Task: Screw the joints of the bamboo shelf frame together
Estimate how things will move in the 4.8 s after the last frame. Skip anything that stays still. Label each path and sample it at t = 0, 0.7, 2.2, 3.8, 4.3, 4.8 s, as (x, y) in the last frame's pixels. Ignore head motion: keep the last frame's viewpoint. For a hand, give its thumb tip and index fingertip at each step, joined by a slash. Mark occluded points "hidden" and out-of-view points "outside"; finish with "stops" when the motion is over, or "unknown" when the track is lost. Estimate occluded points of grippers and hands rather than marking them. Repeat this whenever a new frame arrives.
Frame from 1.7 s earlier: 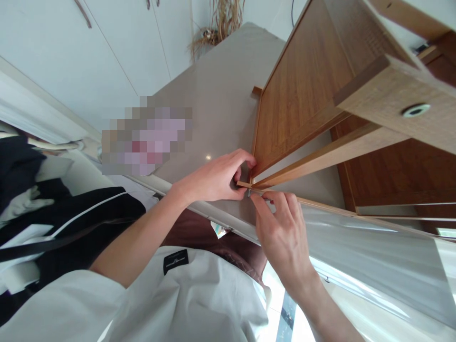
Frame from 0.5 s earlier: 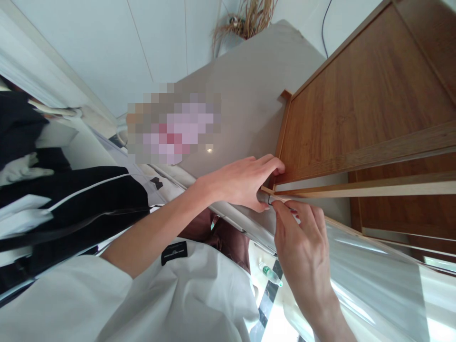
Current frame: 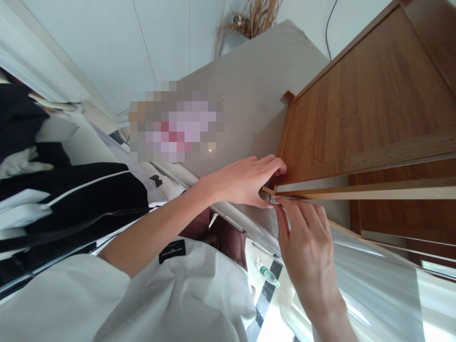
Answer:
bamboo shelf frame: (392, 190) (392, 190) outside (353, 109) (360, 107) (368, 104)
left hand: (274, 205)/(280, 179) (273, 208)/(282, 179) (304, 112)/(292, 103) (226, 88)/(216, 84) unknown
right hand: (282, 211)/(275, 202) (285, 211)/(279, 207) outside/(443, 261) (417, 231)/(403, 226) unknown

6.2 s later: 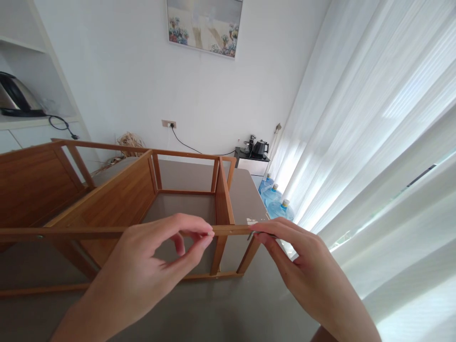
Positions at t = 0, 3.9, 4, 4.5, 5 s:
small metal hex key: (252, 235) (228, 229) (229, 229) (229, 233) (242, 237)
left hand: (204, 245)/(207, 237) (220, 230)/(231, 220) (220, 229)/(230, 220) (225, 227)/(225, 235) (226, 230)/(225, 237)
right hand: (264, 235)/(248, 227) (234, 225)/(233, 231) (235, 226)/(233, 232) (233, 232)/(233, 239) (247, 246)/(241, 253)

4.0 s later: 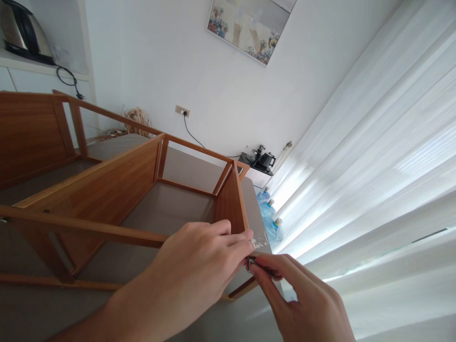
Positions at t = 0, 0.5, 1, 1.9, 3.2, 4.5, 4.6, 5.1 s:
small metal hex key: (250, 263) (248, 268) (264, 278) (255, 279) (253, 282) (255, 279) stops
left hand: (235, 257)/(249, 247) (245, 258)/(243, 270) (245, 262)/(242, 271) (244, 262)/(246, 269) (242, 259)/(244, 268) (245, 262)/(248, 269) stops
right hand: (262, 263)/(253, 266) (255, 268)/(252, 277) (271, 293)/(261, 300) (272, 290)/(247, 283) (265, 296)/(253, 310) (272, 291)/(253, 287) (269, 289)/(252, 287) (266, 290)/(250, 287)

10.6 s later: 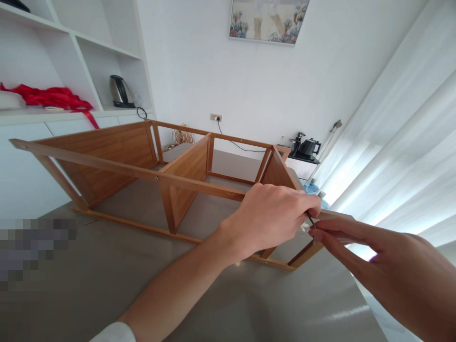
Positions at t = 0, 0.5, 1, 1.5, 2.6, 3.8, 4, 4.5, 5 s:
right hand: (323, 238)/(315, 229) (330, 237)/(318, 237) (330, 231)/(317, 233) (333, 231)/(322, 221) (333, 233)/(314, 230) (330, 227)/(316, 230) (330, 226)/(313, 224) stops

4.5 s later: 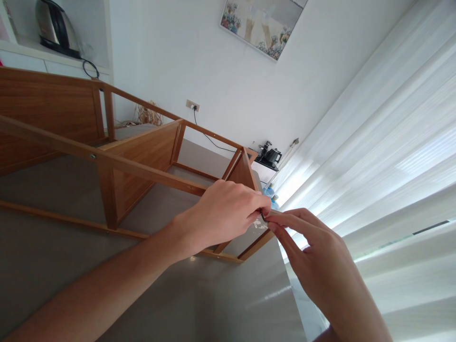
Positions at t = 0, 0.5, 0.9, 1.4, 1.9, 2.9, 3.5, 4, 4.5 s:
right hand: (274, 223)/(263, 220) (275, 223)/(263, 219) (276, 222)/(265, 220) (268, 228)/(258, 229) (274, 225)/(258, 221) (274, 223)/(260, 219) (273, 223)/(260, 219) (273, 220)/(265, 222) (270, 224)/(259, 229)

